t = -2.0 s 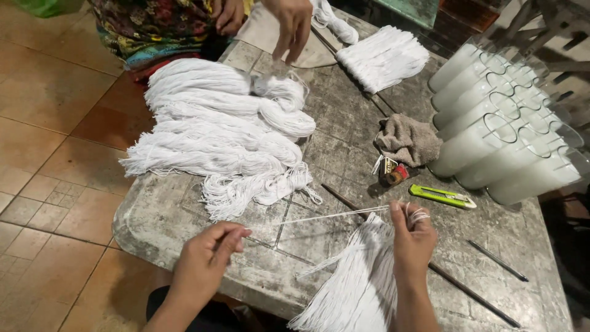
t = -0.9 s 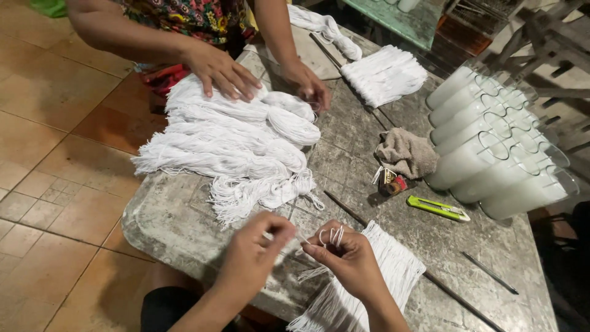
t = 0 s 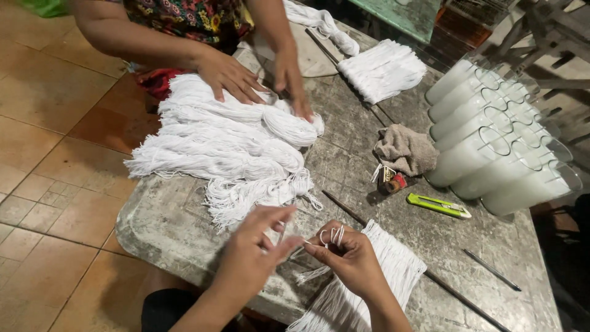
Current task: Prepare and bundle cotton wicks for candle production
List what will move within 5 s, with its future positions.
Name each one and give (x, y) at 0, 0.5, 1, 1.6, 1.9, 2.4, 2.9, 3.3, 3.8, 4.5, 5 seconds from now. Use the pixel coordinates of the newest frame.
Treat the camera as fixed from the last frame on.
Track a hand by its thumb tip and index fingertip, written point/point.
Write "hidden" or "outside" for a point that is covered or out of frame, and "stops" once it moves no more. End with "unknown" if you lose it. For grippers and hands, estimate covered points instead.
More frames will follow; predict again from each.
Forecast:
looped white wick strands: (327, 238) (332, 261) (324, 269) (327, 249) (355, 242) (340, 242) (335, 242) (327, 249) (331, 249) (332, 249) (340, 244)
left hand: (290, 234)/(293, 212) (307, 278)/(308, 278) (313, 273)/(321, 258) (282, 230)/(269, 180) (285, 251)/(284, 206) (328, 243)/(324, 241) (322, 248)/(321, 243) (309, 238)/(309, 244) (301, 233)/(303, 237) (304, 229)/(304, 237) (319, 246)/(317, 249)
right hand: (306, 249)/(309, 250) (294, 267)/(294, 258) (323, 270)/(324, 263) (335, 249)/(336, 250) (355, 235)/(355, 234) (331, 245)/(333, 241) (328, 245)/(324, 246) (326, 245)/(324, 255) (325, 252)/(322, 252) (322, 249)/(319, 251) (319, 249)/(319, 245)

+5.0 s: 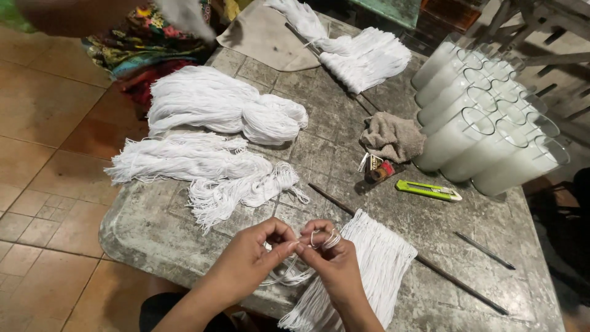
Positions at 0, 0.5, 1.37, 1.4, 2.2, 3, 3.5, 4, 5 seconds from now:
small twisted bundle of white wicks: (241, 190) (241, 190) (241, 190) (241, 190) (241, 190) (242, 197) (247, 245) (233, 248) (238, 241)
looped white wick strands: (318, 241) (311, 242) (334, 260) (336, 263) (386, 274) (366, 244) (320, 231) (325, 245) (369, 252)
left hand: (295, 244)/(294, 248) (287, 243)/(287, 233) (320, 255)/(312, 247) (324, 255)/(320, 247) (350, 293)/(347, 301) (267, 226)/(269, 213) (227, 261)/(231, 242) (288, 257)/(298, 251) (317, 246)/(342, 234)
right hand: (298, 246)/(298, 243) (297, 245)/(298, 247) (329, 273)/(330, 274) (333, 273)/(334, 275) (419, 252)/(410, 241) (366, 243)/(349, 232) (299, 260)/(300, 233) (302, 268)/(309, 257) (338, 260)/(342, 257)

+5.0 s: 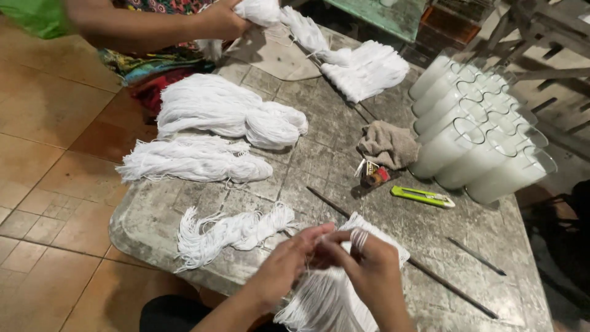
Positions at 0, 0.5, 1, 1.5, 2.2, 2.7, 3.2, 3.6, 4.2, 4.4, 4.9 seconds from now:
looped white wick strands: (356, 241) (385, 240) (397, 234) (309, 265) (315, 268) (311, 272) (348, 247) (402, 241) (393, 236) (390, 241) (354, 244)
left hand: (308, 233)/(333, 226) (254, 257)/(258, 246) (260, 266)/(255, 258) (274, 254)/(275, 247) (292, 265)/(289, 258) (292, 260)/(294, 257) (297, 274)/(308, 281) (237, 236)/(240, 234) (285, 251)/(297, 261) (259, 246)/(264, 244) (287, 243)/(290, 238)
right hand: (328, 248)/(331, 246) (388, 234)/(390, 232) (367, 242)/(373, 232) (289, 271)/(289, 274) (297, 270)/(295, 271) (290, 276)/(289, 276) (335, 244)/(337, 249) (390, 233)/(394, 231) (377, 231)/(377, 232) (378, 236)/(379, 234) (356, 243)/(350, 243)

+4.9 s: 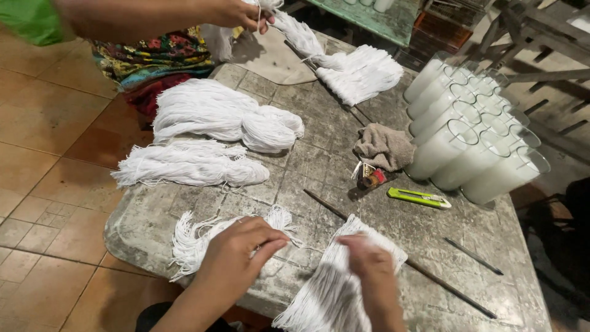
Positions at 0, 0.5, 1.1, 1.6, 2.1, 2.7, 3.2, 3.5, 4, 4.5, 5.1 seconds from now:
looped white wick strands: (350, 245) (322, 252) (348, 244) (312, 244) (319, 256) (333, 254) (325, 257) (327, 253) (320, 256) (327, 254) (314, 254)
left hand: (282, 245)/(286, 240) (298, 278)/(304, 278) (298, 261)/(297, 264) (288, 261)/(289, 260) (304, 271)/(307, 276) (309, 281)/(308, 287) (304, 256)/(304, 255) (306, 257)/(309, 251) (296, 250)/(299, 256) (292, 248)/(296, 255) (301, 248)/(306, 243)
right hand: (353, 245)/(346, 245) (296, 256)/(290, 256) (325, 245)/(323, 244) (288, 266)/(290, 238) (296, 266)/(294, 260) (317, 257)/(318, 256) (311, 266)/(316, 265) (317, 259)/(312, 260) (317, 258)/(311, 262) (317, 258)/(309, 260) (311, 265)/(304, 269)

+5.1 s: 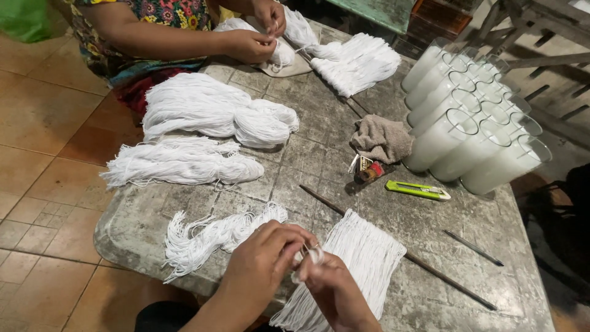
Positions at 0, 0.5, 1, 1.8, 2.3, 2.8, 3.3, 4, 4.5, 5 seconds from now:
small twisted bundle of white wicks: (226, 231) (226, 231) (226, 231) (226, 231) (226, 231) (226, 231) (210, 220) stops
looped white wick strands: (310, 255) (323, 246) (331, 262) (322, 236) (315, 236) (321, 236) (330, 238) (345, 241) (372, 234) (294, 254)
left hand: (297, 249)/(302, 243) (299, 261)/(300, 262) (320, 295)/(327, 280) (275, 248)/(275, 230) (274, 246)/(276, 230) (270, 247)/(277, 229) (254, 215)/(260, 206) (295, 253)/(296, 213) (246, 255)/(258, 236) (232, 266)/(232, 262)
right hand: (306, 267)/(300, 272) (359, 239)/(315, 215) (327, 249)/(317, 235) (308, 242)/(307, 238) (299, 247)/(300, 243) (306, 247)/(306, 248) (383, 295)/(382, 302) (327, 250)/(326, 245) (376, 232)/(379, 230) (282, 266)/(279, 264)

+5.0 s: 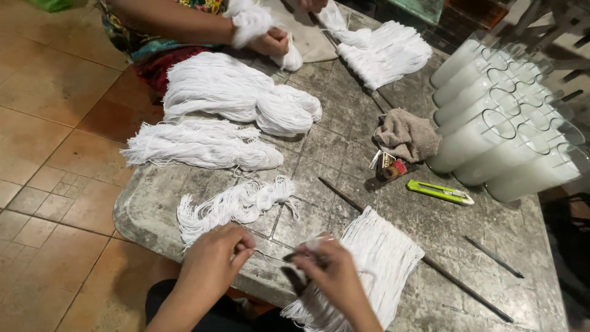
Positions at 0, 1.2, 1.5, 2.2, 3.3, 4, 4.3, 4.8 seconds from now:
looped white wick strands: (313, 246) (322, 252) (328, 249) (320, 255) (391, 227) (421, 234) (333, 234) (317, 251)
left hand: (250, 254)/(250, 250) (306, 252)/(305, 253) (309, 261)/(308, 263) (305, 267)/(303, 275) (250, 231)/(257, 230) (245, 205)/(248, 193) (302, 238)/(307, 224) (302, 252)/(299, 238)
right hand: (300, 258)/(298, 255) (306, 258)/(306, 255) (312, 253)/(308, 251) (310, 264)/(303, 259) (425, 223)/(424, 220) (414, 224)/(414, 228) (308, 237)/(308, 217) (301, 262)/(297, 253)

